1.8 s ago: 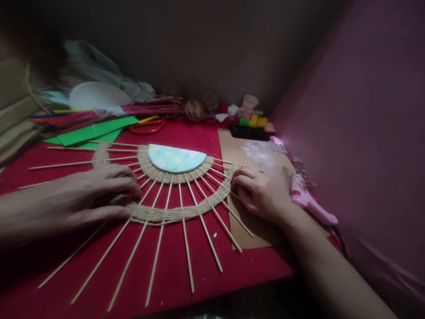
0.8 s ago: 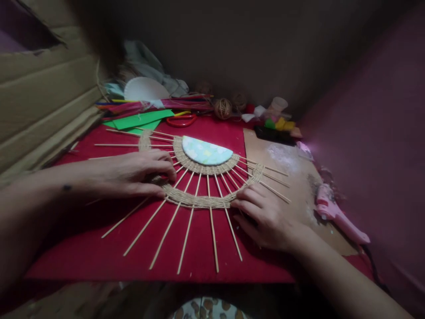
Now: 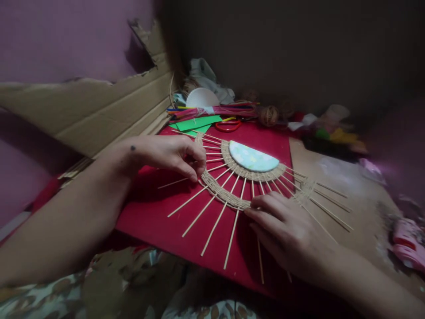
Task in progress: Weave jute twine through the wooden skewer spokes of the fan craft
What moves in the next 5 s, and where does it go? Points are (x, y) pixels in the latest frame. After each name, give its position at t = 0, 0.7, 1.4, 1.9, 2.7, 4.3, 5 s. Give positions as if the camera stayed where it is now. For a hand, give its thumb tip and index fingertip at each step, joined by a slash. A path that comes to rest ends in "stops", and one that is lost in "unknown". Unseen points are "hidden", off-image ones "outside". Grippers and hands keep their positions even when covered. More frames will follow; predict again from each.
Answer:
skewer and jute fan craft: (246, 179) (247, 180) (245, 180) (245, 180) (245, 179) (319, 104) (227, 146)
left hand: (202, 180)/(199, 181) (196, 175)/(195, 181) (177, 126)/(182, 128) (184, 140)/(184, 142) (186, 146)/(191, 146) unknown
right hand: (256, 220)/(244, 215) (244, 216)/(232, 205) (275, 200)/(260, 190) (314, 231)/(306, 208) (292, 209)/(283, 200) unknown

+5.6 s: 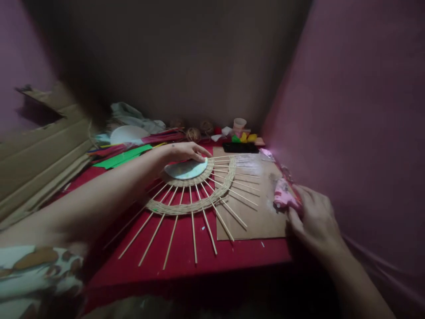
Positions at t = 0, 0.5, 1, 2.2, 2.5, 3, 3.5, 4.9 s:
pink hot glue gun: (287, 197) (285, 194) (298, 190) (258, 204) (260, 204) (260, 205) (289, 207) (284, 200)
left hand: (205, 161)/(211, 158) (216, 193)/(217, 195) (228, 200)/(227, 201) (212, 195)/(213, 199) (211, 196)/(213, 200) (212, 196)/(213, 200) (220, 192)/(220, 196) (224, 183)/(226, 185)
right hand: (292, 205)/(289, 187) (287, 202)/(287, 187) (293, 202)/(306, 179) (252, 213)/(241, 195) (253, 213)/(242, 197) (253, 215)/(242, 198) (281, 216)/(275, 191) (287, 209)/(288, 187)

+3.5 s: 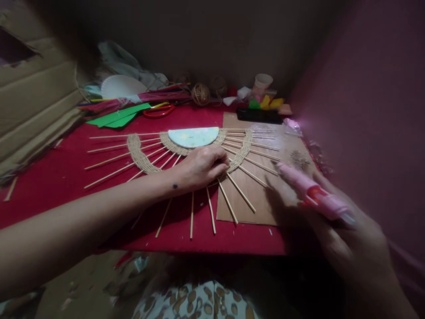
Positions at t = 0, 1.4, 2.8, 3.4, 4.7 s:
pink hot glue gun: (317, 197) (310, 186) (307, 180) (299, 176) (304, 195)
left hand: (225, 167)/(225, 170) (231, 156)/(234, 158) (189, 135)/(185, 139) (162, 136)/(158, 128) (128, 118)/(136, 116)
right hand: (303, 206)/(303, 174) (309, 196)/(319, 170) (311, 193)/(313, 169) (292, 189)/(285, 167) (230, 175)/(219, 163)

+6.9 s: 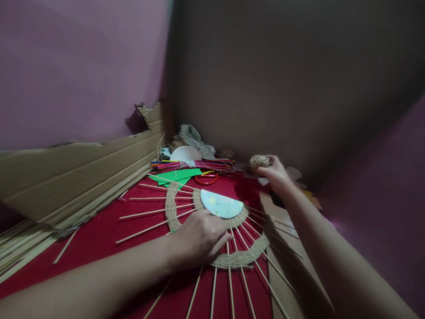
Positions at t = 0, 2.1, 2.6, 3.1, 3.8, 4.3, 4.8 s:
ball of jute twine: (260, 163) hidden (305, 178) (241, 166) (249, 183) stops
left hand: (231, 236)/(221, 241) (223, 174)/(224, 179) (202, 174)/(199, 178) (209, 192)/(209, 197) (260, 241)/(250, 252) (248, 229)/(240, 229) (239, 234)/(235, 227)

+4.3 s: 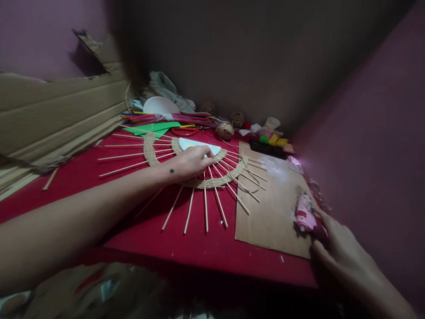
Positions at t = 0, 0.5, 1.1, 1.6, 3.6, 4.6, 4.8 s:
pink hot glue gun: (308, 219) (333, 218) (250, 196) (246, 197) (300, 211) stops
left hand: (217, 160)/(212, 163) (211, 168)/(209, 164) (210, 168)/(208, 165) (210, 169)/(209, 165) (214, 168)/(215, 172) (211, 177)/(212, 180) (212, 180)/(213, 182)
right hand: (317, 234)/(313, 209) (314, 229)/(304, 200) (245, 203)/(226, 184) (239, 204)/(223, 188) (280, 186)/(273, 177) (224, 185)/(221, 188) (223, 186)/(220, 189)

